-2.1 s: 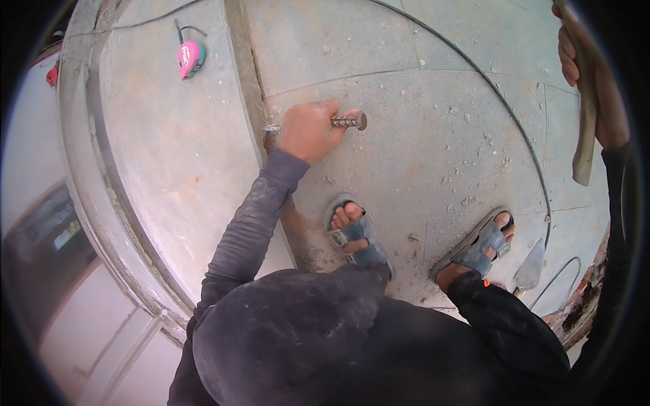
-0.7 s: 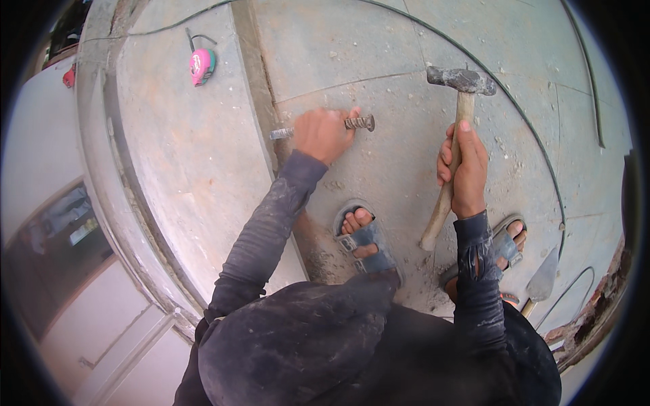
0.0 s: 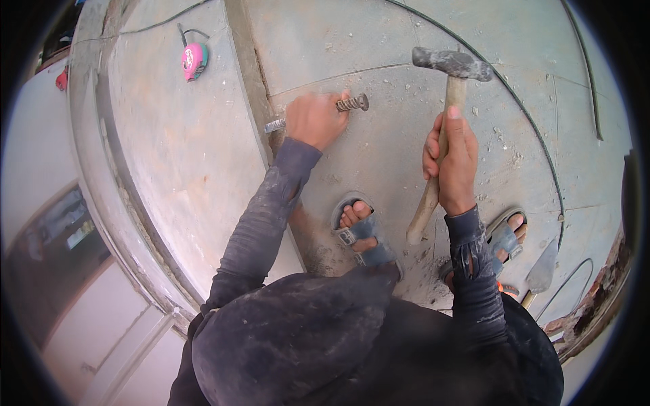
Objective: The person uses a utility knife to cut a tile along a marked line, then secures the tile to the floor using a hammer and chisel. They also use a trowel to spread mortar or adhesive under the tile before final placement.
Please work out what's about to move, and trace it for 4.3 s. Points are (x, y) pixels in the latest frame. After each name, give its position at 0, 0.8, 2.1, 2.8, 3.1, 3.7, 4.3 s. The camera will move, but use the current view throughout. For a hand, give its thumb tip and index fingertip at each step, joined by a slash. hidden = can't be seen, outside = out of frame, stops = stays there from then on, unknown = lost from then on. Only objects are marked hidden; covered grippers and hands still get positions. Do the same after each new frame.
hammer with wooden handle: (453, 108) (435, 113) (463, 96) (454, 99) (479, 94) (434, 99) (430, 99)
steel rebar chisel: (340, 106) (335, 107) (329, 107) (333, 94) (333, 89) (332, 86) (326, 89)
left hand: (350, 96)/(336, 105) (347, 95)/(331, 105) (341, 96)/(327, 106) (352, 80)/(336, 92) (347, 78)/(331, 89) (346, 75)/(331, 86) (339, 79)/(325, 89)
right hand: (452, 111)/(437, 133) (438, 115)/(424, 139) (459, 100)/(444, 126) (451, 100)/(442, 129) (474, 94)/(456, 118) (460, 102)/(441, 121) (433, 96)/(425, 124)

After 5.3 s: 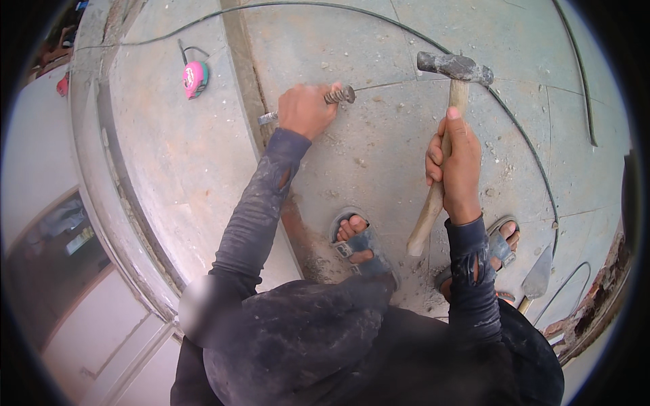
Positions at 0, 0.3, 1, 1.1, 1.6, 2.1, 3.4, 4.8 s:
hammer with wooden handle: (456, 110) (487, 101) (483, 99) (394, 119) (388, 114) (403, 116) (388, 100) (445, 95)
steel rebar chisel: (329, 97) (328, 97) (327, 95) (325, 93) (321, 95) (323, 98) (321, 80) (322, 67)
left hand: (340, 87)/(327, 98) (342, 86)/(326, 98) (340, 85)/(324, 96) (340, 83)/(324, 92) (335, 84)/(321, 92) (338, 87)/(323, 96) (335, 69)/(320, 80) (336, 61)/(324, 69)
right hand: (455, 110)/(442, 137) (489, 100)/(468, 123) (463, 92)/(444, 112) (407, 111)/(399, 132) (387, 112)/(387, 137) (398, 114)/(396, 140) (388, 99)/(389, 124) (442, 95)/(430, 123)

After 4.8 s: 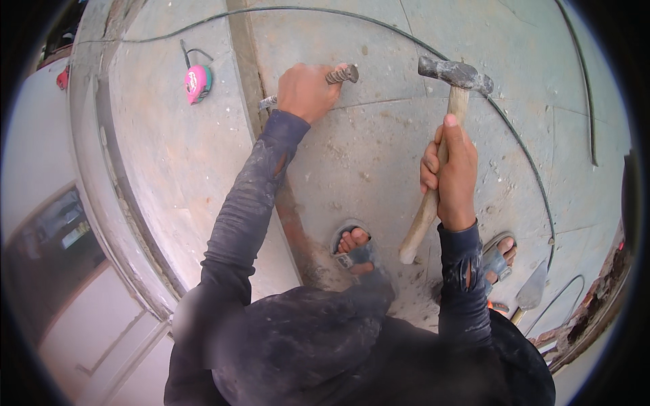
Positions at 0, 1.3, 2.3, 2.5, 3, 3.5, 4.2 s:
hammer with wooden handle: (455, 117) (497, 94) (486, 128) (482, 129) (483, 142) (487, 129) (396, 141)
steel rebar chisel: (330, 77) (325, 75) (371, 137) (350, 133) (333, 133) (331, 119) (328, 117)
left hand: (345, 72)/(331, 79) (334, 72)/(323, 73) (390, 136)/(374, 137) (360, 135)/(351, 131) (341, 133)/(330, 132) (340, 120)/(328, 123) (339, 116)/(327, 118)
right hand: (452, 117)/(438, 143) (487, 88)/(466, 111) (487, 123)/(466, 144) (485, 128)/(463, 148) (492, 139)/(461, 152) (488, 133)/(460, 149) (404, 139)/(396, 165)

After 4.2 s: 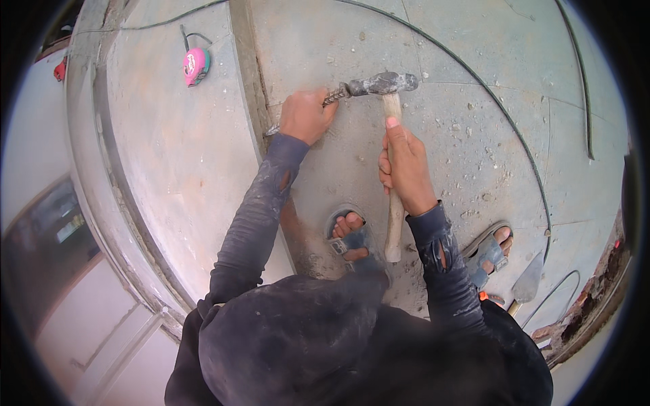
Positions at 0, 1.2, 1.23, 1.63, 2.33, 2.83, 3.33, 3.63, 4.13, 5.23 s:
hammer with wooden handle: (393, 122) (385, 107) (386, 107) (384, 104) (438, 101) (452, 105) (413, 112) (494, 102) (502, 100) (381, 90)
steel rebar chisel: (326, 99) (324, 92) (322, 92) (324, 93) (365, 170) (334, 105) (334, 90) (329, 86) (331, 86) (325, 87)
left hand: (337, 99)/(324, 101) (332, 92)/(320, 96) (331, 92)/(320, 95) (328, 94)/(317, 97) (377, 158)/(361, 166) (346, 102)/(332, 104) (346, 90)/(334, 91) (340, 87)/(327, 89) (341, 84)/(328, 88) (334, 86)/(323, 89)
right hand: (402, 119)/(393, 146) (414, 92)/(405, 120) (399, 97)/(395, 125) (405, 94)/(398, 120) (442, 99)/(425, 127) (458, 103)/(437, 127) (425, 109)/(407, 135) (504, 96)/(473, 107) (501, 91)/(469, 99) (389, 84)/(386, 116)

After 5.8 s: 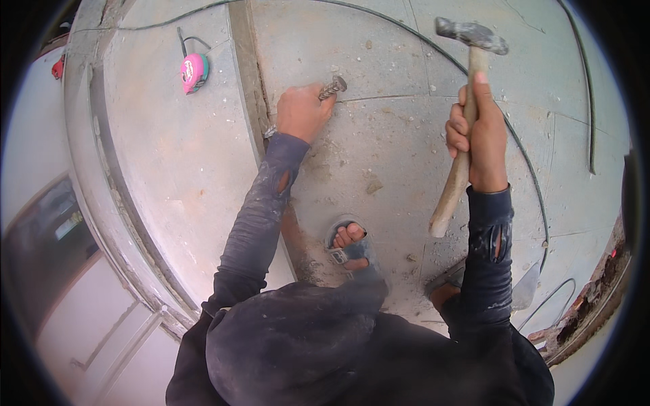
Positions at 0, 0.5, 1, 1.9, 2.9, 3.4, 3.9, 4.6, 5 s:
hammer with wooden handle: (477, 79) (506, 66) (517, 74) (515, 83) (465, 94) (471, 134) (455, 159) (375, 126) (406, 107)
steel rebar chisel: (322, 94) (321, 93) (327, 92) (325, 90) (352, 179) (264, 111) (284, 92) (291, 106) (288, 98)
left hand: (331, 91)/(319, 95) (333, 92)/(320, 97) (336, 91)/(325, 96) (338, 89)/(324, 93) (379, 170)/(361, 175) (298, 75)/(273, 96) (311, 88)/(290, 106) (315, 102)/(294, 121) (309, 95)/(293, 113)
right hand: (478, 79)/(461, 105) (506, 66)/(484, 87) (518, 65)/(493, 77) (499, 65)/(473, 79) (471, 89)/(455, 116) (493, 92)/(470, 120) (477, 83)/(456, 123) (372, 130)/(381, 152) (388, 103)/(382, 120)

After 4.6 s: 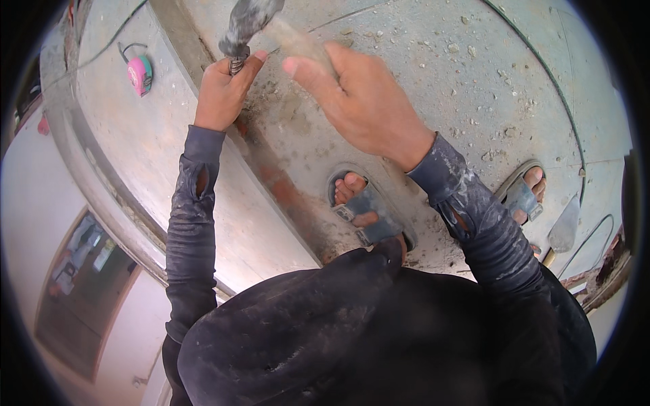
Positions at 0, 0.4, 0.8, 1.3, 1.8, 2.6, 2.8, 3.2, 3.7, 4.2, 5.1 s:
hammer with wooden handle: (307, 51) (335, 14) (357, 76) (276, 32) (274, 38) (266, 35) outside outside (378, 13) outside outside
steel rebar chisel: (236, 69) (229, 62) (226, 61) (223, 61) (222, 61) (219, 62) (217, 66) (220, 68) (221, 65) (223, 61) (232, 54)
left hand: (259, 56)/(246, 83) (251, 50)/(242, 75) (250, 49)/(241, 74) (243, 49)/(237, 74) (243, 47)/(236, 72) (239, 51)/(232, 75) (239, 50)/(232, 73) (241, 53)/(236, 77) (243, 51)/(237, 74) (245, 47)/(238, 70) (247, 48)/(242, 72)
right hand: (295, 56)/(335, 81) (301, 16)/(317, 42) outside/(323, 18) (264, 25)/(301, 37) (267, 38)/(280, 35) (257, 33)/(298, 45) outside/(276, 1) outside/(284, 13) outside outside outside

